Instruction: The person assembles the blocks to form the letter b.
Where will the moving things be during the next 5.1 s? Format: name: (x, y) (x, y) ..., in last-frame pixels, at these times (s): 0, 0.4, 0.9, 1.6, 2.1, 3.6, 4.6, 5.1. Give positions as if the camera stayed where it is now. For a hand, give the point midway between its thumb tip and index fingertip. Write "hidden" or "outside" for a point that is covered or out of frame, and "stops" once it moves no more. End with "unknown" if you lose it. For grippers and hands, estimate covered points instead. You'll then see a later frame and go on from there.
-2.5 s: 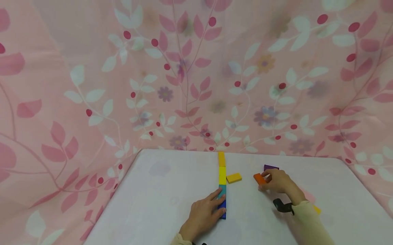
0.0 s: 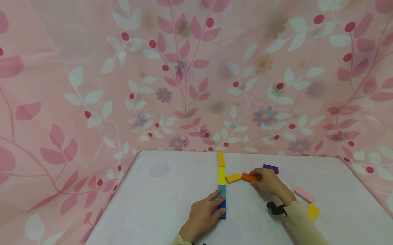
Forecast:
purple block: (271, 168) (271, 169) (270, 170) (272, 179) (269, 184) (261, 191) stops
pink block: (305, 195) (305, 195) (305, 195) (305, 195) (305, 195) (305, 195) (305, 195) (301, 203)
right hand: (249, 181) (260, 174) (273, 173) (274, 177) (268, 185) (260, 192) (280, 181) (292, 190)

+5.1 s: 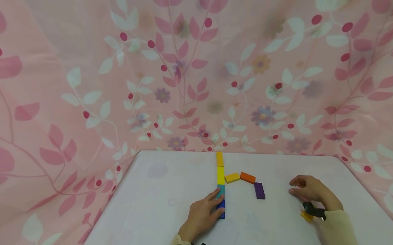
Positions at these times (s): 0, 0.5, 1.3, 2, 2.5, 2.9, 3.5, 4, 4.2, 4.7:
pink block: (302, 203) (296, 210) (277, 213) (249, 213) (237, 212) stops
yellow block: (306, 216) (306, 216) (306, 216) (306, 216) (306, 216) (306, 216) (306, 216) (306, 216) (306, 216) (290, 230)
right hand: (290, 189) (288, 203) (277, 212) (250, 213) (237, 213) (234, 213) (236, 211) (289, 209) (301, 217) (294, 221)

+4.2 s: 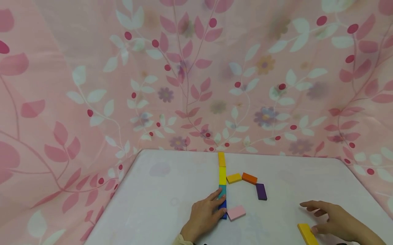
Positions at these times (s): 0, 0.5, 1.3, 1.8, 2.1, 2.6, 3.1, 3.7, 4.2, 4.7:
yellow block: (308, 234) (296, 230) (283, 223) (264, 213) (257, 210) (251, 206) stops
right hand: (304, 218) (296, 223) (280, 221) (262, 213) (257, 211) (250, 208) (243, 210) (240, 217) (246, 201) (263, 192)

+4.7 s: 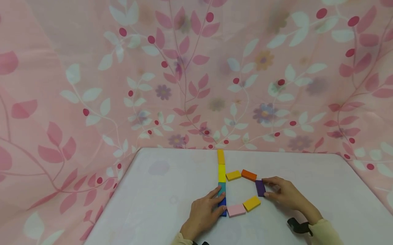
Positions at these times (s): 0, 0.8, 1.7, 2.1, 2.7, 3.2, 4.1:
left hand: (225, 202) (225, 202) (226, 202) (226, 202) (226, 203) (221, 195) (213, 187)
right hand: (262, 189) (259, 191) (256, 193) (252, 200) (251, 196) (253, 194) (270, 184)

